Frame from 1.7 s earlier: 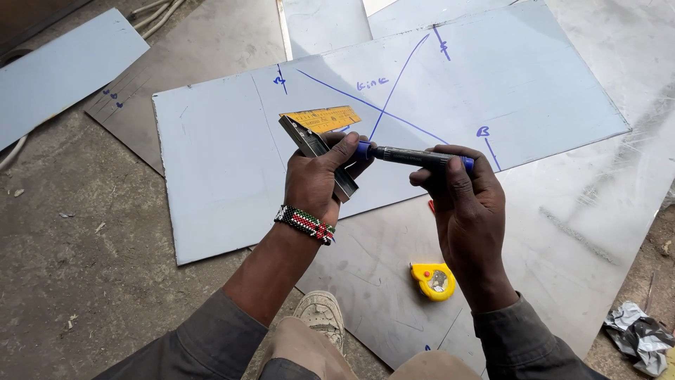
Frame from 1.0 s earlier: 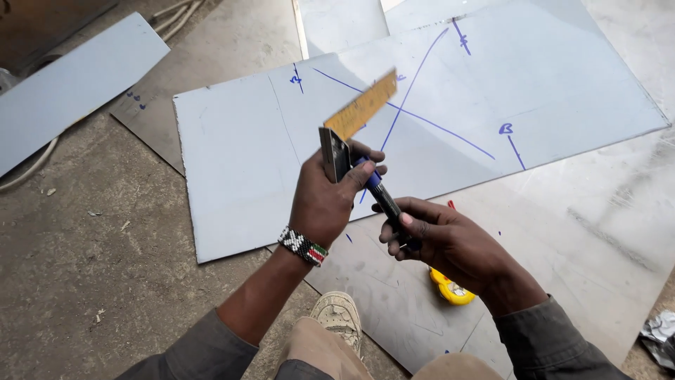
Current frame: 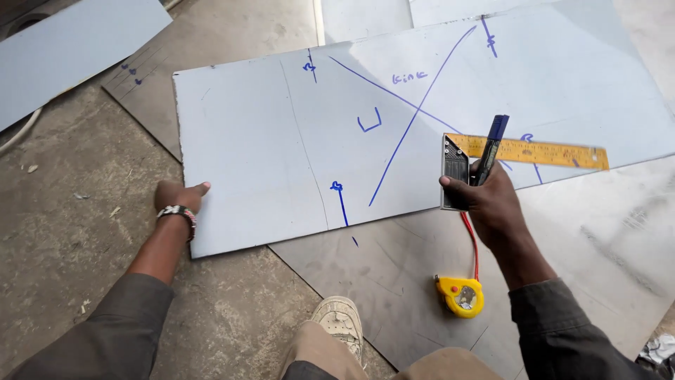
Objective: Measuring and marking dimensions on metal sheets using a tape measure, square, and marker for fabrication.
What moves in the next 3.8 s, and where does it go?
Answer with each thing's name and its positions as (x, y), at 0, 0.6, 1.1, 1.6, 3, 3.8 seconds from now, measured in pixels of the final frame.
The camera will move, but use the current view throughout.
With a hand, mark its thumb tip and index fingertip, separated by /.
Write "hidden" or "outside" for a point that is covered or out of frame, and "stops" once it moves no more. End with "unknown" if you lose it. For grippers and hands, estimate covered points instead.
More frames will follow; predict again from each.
blue-capped marker: (489, 152) (585, 157) outside outside outside (478, 6)
yellow try square with black handle: (496, 152) (614, 189) outside outside outside (492, 12)
large metal sheet marked with a blue X: (411, 121) (394, 29) outside outside hidden hidden
small rectangular metal sheet with bare edge: hidden outside hidden hidden (323, 108) (256, 101)
left hand: (209, 184)/(171, 193) (48, 28)/(84, 57) unknown
right hand: (439, 177)/(468, 169) (549, 161)/(547, 177) outside outside outside outside/(454, 20)

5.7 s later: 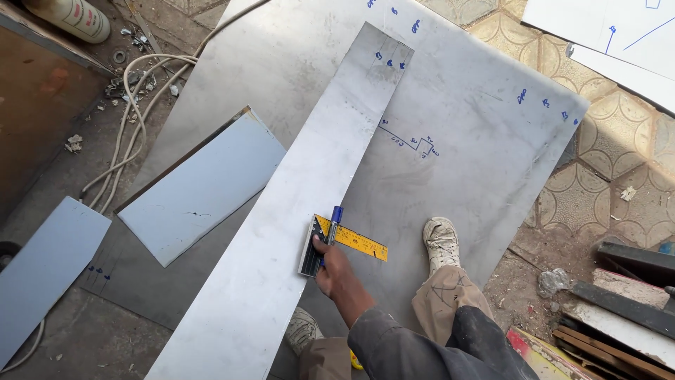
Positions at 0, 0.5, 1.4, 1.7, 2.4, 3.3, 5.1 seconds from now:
blue-capped marker: (332, 229) (368, 209) outside outside (591, 82) (272, 157) hidden
yellow try square with black handle: (340, 235) (386, 223) outside outside (621, 76) (278, 147) (262, 216)
long narrow metal strip: (290, 216) (297, 192) (499, 56) outside hidden hidden hidden
right hand: (316, 238)/(318, 241) (348, 203)/(358, 215) outside outside (570, 101)/(558, 103) (266, 175)/(277, 171) (317, 299)/(324, 308)

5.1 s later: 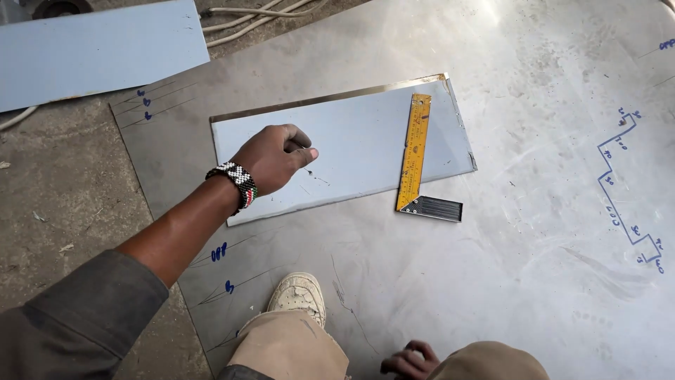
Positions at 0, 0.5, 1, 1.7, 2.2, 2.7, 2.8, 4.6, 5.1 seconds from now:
blue-capped marker: hidden hidden hidden (400, 127) (285, 108) (448, 73) (449, 72) hidden (335, 89)
yellow try square with black handle: (413, 169) (413, 169) (417, 166) (419, 217) stops
yellow tape measure: hidden hidden hidden (378, 188) (292, 143) (425, 72) (427, 72) (446, 64) (442, 49)
left hand: (311, 153)/(308, 149) (365, 197)/(365, 163) (418, 259)/(448, 232) (369, 148)/(365, 157) (264, 123)/(244, 117) (210, 127)/(210, 123) (209, 125)/(210, 120) (222, 120)/(221, 123) (269, 96)/(266, 89)

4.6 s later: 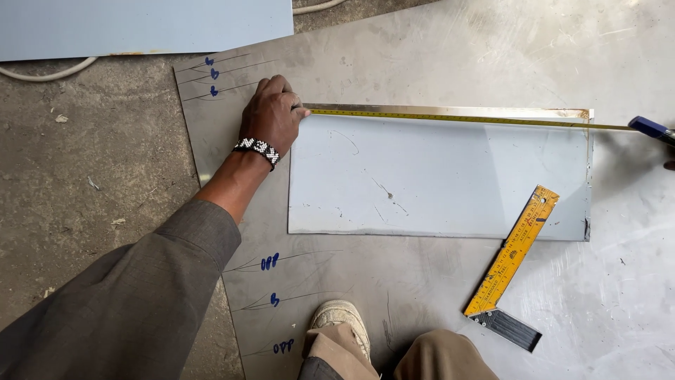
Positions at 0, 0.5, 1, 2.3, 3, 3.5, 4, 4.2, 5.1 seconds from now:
blue-capped marker: hidden (473, 128) (434, 128) (468, 86) (519, 123) (454, 112) (450, 116) (448, 116) (447, 125)
yellow tape measure: (669, 148) outside outside outside outside (640, 125) (608, 125) (625, 125) (657, 135)
left hand: (302, 112)/(300, 114) (373, 106)/(369, 92) (399, 74)/(396, 84) (426, 75)/(410, 74) (360, 114)/(366, 113) (366, 110)/(374, 112) (356, 109)/(364, 111) stops

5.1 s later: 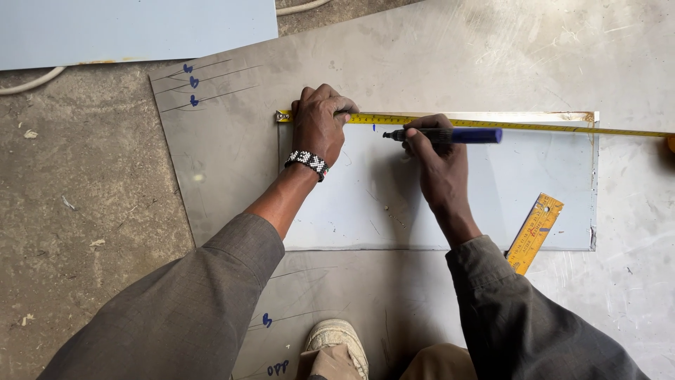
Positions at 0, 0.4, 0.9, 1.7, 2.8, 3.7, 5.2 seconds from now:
blue-capped marker: (443, 135) (578, 154) (518, 197) (449, 259) (587, 274) (565, 244) (632, 255)
yellow tape measure: (670, 145) outside (609, 171) outside outside (499, 250) (365, 275)
left hand: (346, 115)/(354, 117) (340, 119)/(357, 120) (338, 195)/(356, 197) (346, 218)/(353, 222) (340, 209)/(352, 214) (597, 227)/(531, 204) (393, 246)/(361, 276)
right hand: (409, 128)/(407, 126) (549, 132)/(546, 115) (519, 190)/(504, 178) (413, 261)/(412, 244) (562, 245)/(580, 235) (554, 222)/(530, 222) (613, 239)/(627, 233)

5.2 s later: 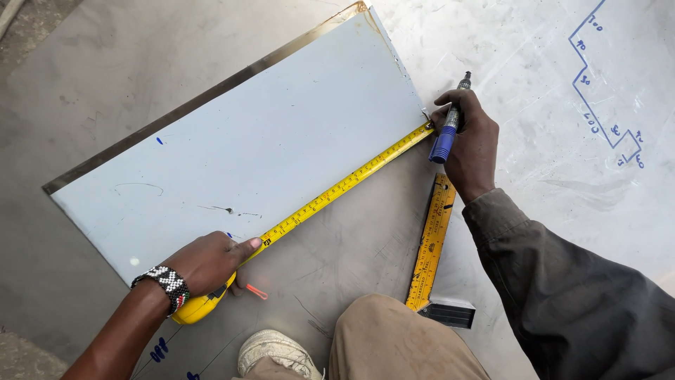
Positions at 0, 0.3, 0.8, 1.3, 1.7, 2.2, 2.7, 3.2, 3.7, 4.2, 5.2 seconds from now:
blue-capped marker: (451, 119) (441, 121) (394, 144) (390, 147) (453, 93) (479, 4) outside outside outside outside (201, 242)
yellow tape measure: (200, 302) (200, 305) (205, 291) (202, 293) (170, 273) (118, 192) (86, 185) (105, 182) (109, 181) (110, 180) (166, 302)
left hand: (252, 240)/(238, 287) (252, 235)/(222, 272) (252, 237)/(219, 263) (253, 238)/(219, 260) (229, 197)/(205, 246) (188, 119)/(153, 183) (159, 114)/(108, 157) (159, 114)/(117, 158) (161, 113)/(119, 157) (161, 111)/(121, 156) (145, 192)/(184, 230)
right hand: (432, 114)/(437, 102) (400, 122)/(395, 105) (359, 162)/(357, 154) (359, 163)/(356, 152) (422, 75)/(421, 53) outside outside outside (270, 11)/(273, 26) outside (166, 258)/(172, 209)

